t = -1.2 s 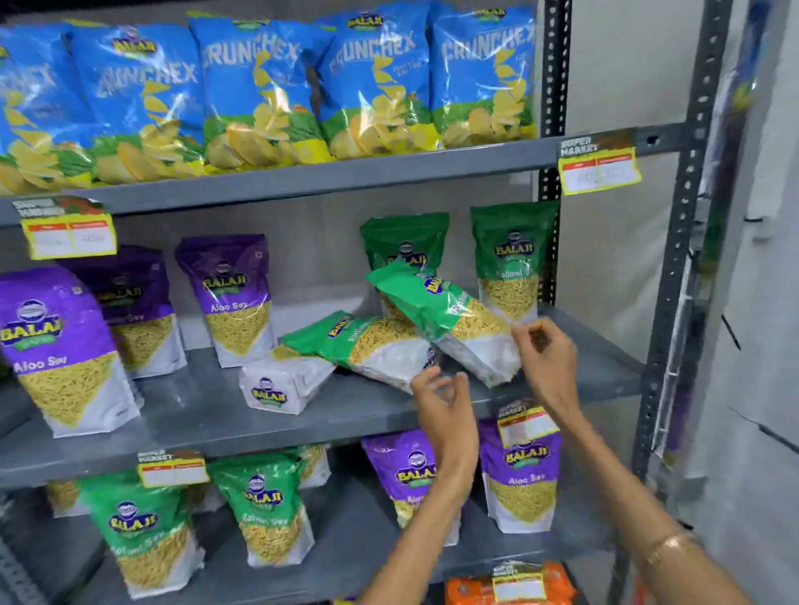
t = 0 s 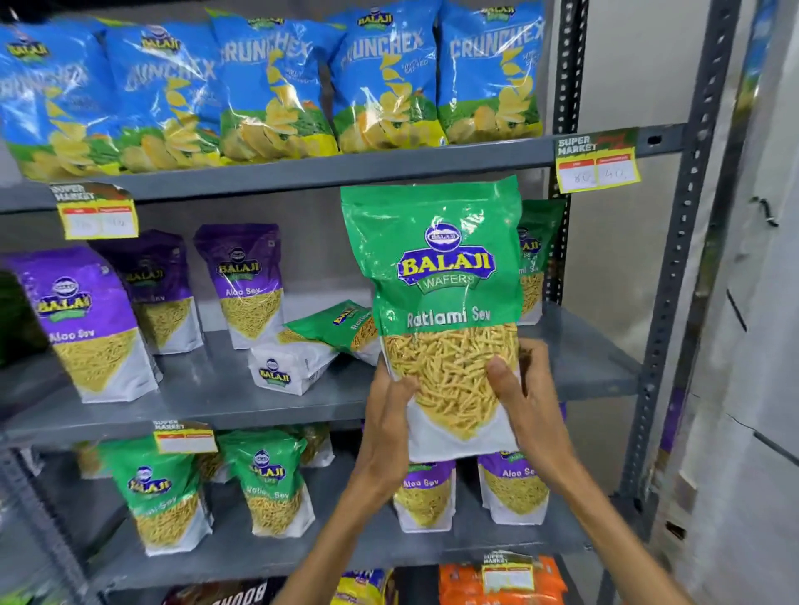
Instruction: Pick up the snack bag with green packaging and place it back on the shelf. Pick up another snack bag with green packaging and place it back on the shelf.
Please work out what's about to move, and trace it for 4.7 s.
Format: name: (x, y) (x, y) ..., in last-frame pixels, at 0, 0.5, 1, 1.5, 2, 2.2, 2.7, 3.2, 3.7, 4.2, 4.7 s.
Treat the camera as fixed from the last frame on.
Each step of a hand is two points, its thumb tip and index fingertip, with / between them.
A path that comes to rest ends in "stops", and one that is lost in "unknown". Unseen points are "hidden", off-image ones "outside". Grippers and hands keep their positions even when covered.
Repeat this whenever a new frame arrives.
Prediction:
green Ratlami Sev bag: (443, 318) (434, 320) (523, 291) (532, 285) (543, 283) stops
green Ratlami Sev bag: (347, 329) (347, 329) (347, 329) (347, 329) (347, 329) (369, 337) (379, 328) (372, 310) (370, 315) (426, 295) (421, 290)
left hand: (422, 381)/(425, 347) (398, 386)/(376, 339) (530, 368)/(506, 321) (533, 355)/(508, 307) (389, 335)/(357, 338) (365, 328)/(346, 351) (386, 339)/(373, 332) (345, 380)/(328, 322) (351, 383)/(328, 322) (410, 359)/(402, 325) (399, 356)/(378, 322)
right hand: (496, 363)/(499, 351) (448, 414)/(479, 354) (533, 340)/(559, 316) (543, 336)/(567, 309) (446, 310)/(443, 312) (407, 308)/(408, 317) (407, 322)/(401, 327) (395, 385)/(414, 348) (389, 389)/(413, 342) (436, 354)/(456, 320) (430, 347)/(464, 317)

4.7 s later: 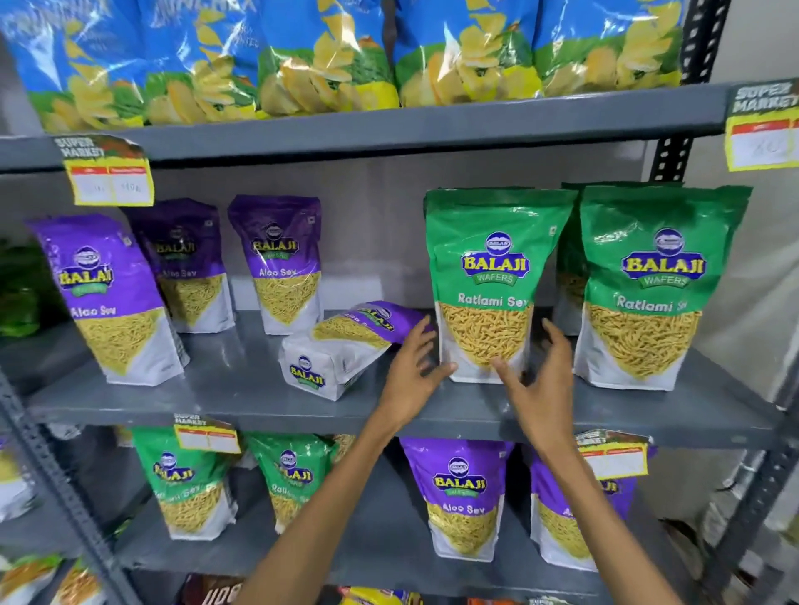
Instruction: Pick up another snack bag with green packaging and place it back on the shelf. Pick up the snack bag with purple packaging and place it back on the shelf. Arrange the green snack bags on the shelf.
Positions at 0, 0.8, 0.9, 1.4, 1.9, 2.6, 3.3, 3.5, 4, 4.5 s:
purple Aloo Sev bag: (346, 347) (339, 343) (338, 347) (233, 318) (137, 353) (251, 288) (255, 296) (258, 297) (240, 297) (238, 298)
left hand: (455, 368)/(431, 322) (323, 337)/(312, 346) (320, 346)/(319, 355) (195, 391)/(200, 347) (83, 465)/(56, 368) (238, 343)/(227, 302) (233, 382)/(240, 336) (229, 390)/(236, 349) (227, 367)/(198, 305) (414, 382)/(397, 339)
right hand: (496, 361)/(542, 327) (339, 333)/(371, 337) (348, 349)/(359, 343) (247, 384)/(272, 337) (150, 443)/(188, 372) (254, 331)/(276, 298) (252, 373)/(280, 326) (252, 379)/(279, 335) (230, 383)/(292, 326) (444, 384)/(449, 371)

